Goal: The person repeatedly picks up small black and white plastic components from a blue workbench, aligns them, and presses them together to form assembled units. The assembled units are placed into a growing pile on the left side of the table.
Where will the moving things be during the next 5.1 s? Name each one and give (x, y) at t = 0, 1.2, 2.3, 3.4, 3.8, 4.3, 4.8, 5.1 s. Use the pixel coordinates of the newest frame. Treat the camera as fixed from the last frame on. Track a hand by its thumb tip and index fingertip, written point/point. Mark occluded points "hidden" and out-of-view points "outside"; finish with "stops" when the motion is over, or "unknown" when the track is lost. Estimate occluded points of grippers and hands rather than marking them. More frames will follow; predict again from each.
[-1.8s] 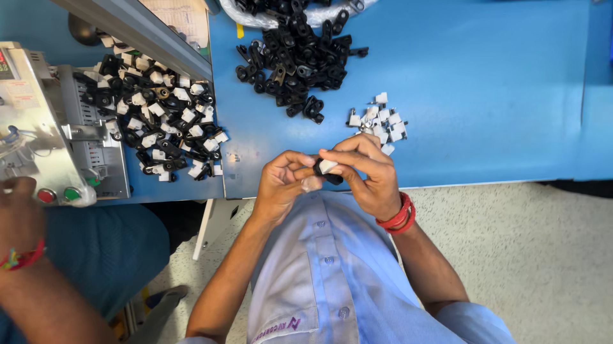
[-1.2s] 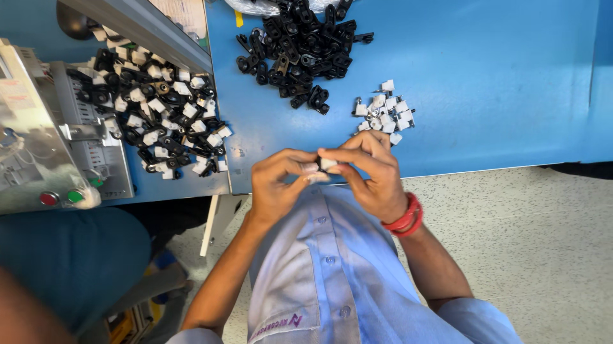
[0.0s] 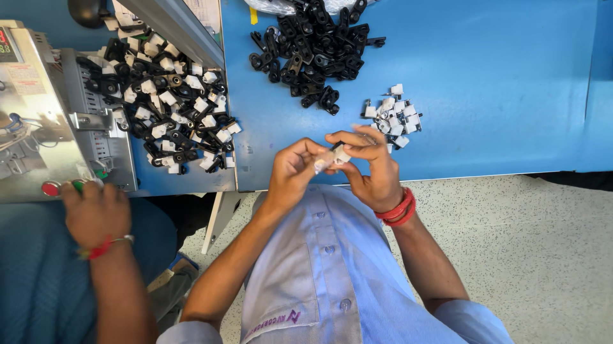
black plastic link: (335, 149) (346, 148) (345, 161) hidden hidden hidden hidden hidden
white plastic block with metal tab: (340, 158) (361, 156) (350, 179) hidden hidden hidden hidden hidden
black plastic link: hidden hidden hidden hidden (320, 119) (328, 128) (338, 160) (325, 180)
white plastic block with metal tab: hidden hidden hidden (343, 141) (354, 139) (339, 126) (346, 153) (340, 178)
left hand: (327, 156)/(331, 154) (330, 158)/(336, 148) (336, 177)/(341, 155) (300, 122)/(306, 106) (322, 131)/(318, 116) (323, 139)/(324, 123) (325, 154)/(330, 144) (324, 162)/(339, 174)
right hand: (336, 159)/(351, 148) (346, 157)/(367, 150) (332, 199)/(351, 167) (343, 148)/(352, 139) (345, 150)/(359, 147) (338, 136)/(352, 123) (345, 158)/(346, 141) (351, 173)/(340, 167)

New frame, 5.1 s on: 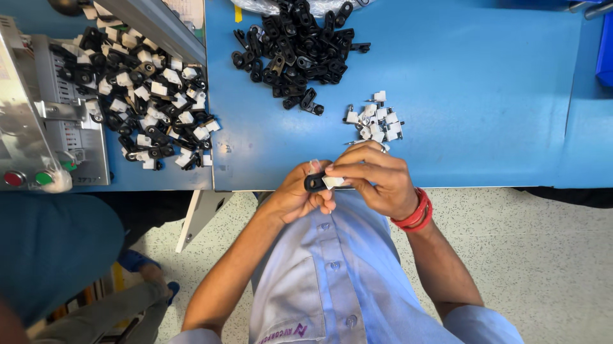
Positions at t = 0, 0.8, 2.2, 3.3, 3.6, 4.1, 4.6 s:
black plastic link: (317, 183) (335, 158) (346, 160) (350, 156) hidden hidden hidden
white plastic block with metal tab: (333, 182) (342, 165) (354, 178) (358, 168) hidden hidden hidden
black plastic link: (314, 109) (314, 109) (314, 109) (314, 109) (314, 109) (314, 109) (353, 124)
white plastic block with metal tab: (403, 144) (403, 144) (403, 144) (403, 144) (403, 144) (394, 147) (383, 147)
left hand: (316, 164)/(332, 177) (325, 170)/(325, 155) (337, 163)/(339, 156) (327, 164)/(336, 144) (260, 133)/(263, 108) (222, 99)/(200, 82) (343, 135)/(341, 121)
right hand: (344, 177)/(334, 171) (336, 177)/(342, 147) (338, 190)/(358, 167) (340, 176)/(361, 154) (336, 168)/(348, 133) (385, 152)/(392, 142) (373, 153)/(376, 139)

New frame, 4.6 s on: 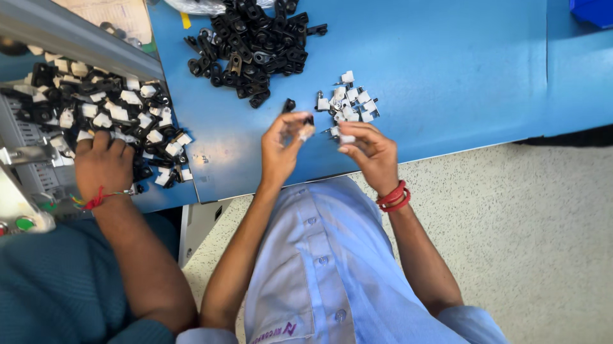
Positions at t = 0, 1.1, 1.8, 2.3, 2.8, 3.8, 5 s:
black plastic link: (308, 121) (295, 189) (288, 167) (310, 161) (317, 171) (311, 167) hidden
white plastic block with metal tab: (347, 139) (308, 190) (307, 169) (321, 167) (333, 179) (321, 184) hidden
white plastic block with metal tab: (342, 139) (342, 139) (342, 139) (342, 139) (342, 139) (342, 139) (366, 133)
left hand: (311, 130)/(306, 116) (295, 173)/(313, 172) (300, 179)/(294, 160) (302, 170)/(305, 167) (294, 173)/(306, 173) (303, 176)/(314, 160) (146, 119)/(101, 109)
right hand: (342, 145)/(343, 130) (320, 178)/(312, 180) (311, 175)/(312, 150) (314, 174)/(336, 159) (319, 174)/(340, 165) (307, 202)/(324, 168) (359, 136)/(375, 126)

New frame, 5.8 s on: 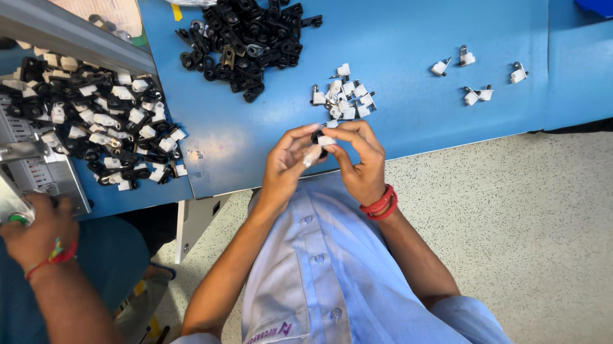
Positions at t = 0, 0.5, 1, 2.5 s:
black plastic link: (319, 142) (316, 194) (310, 165) (296, 178)
white plastic block with metal tab: (327, 140) (326, 187) (323, 169) (312, 195)
left hand: (317, 154)/(315, 128) (311, 181)/(318, 180) (308, 175)/(303, 157) (291, 153)/(295, 168)
right hand: (332, 146)/(329, 130) (331, 187)/(327, 185) (316, 181)/(323, 153) (298, 204)/(308, 180)

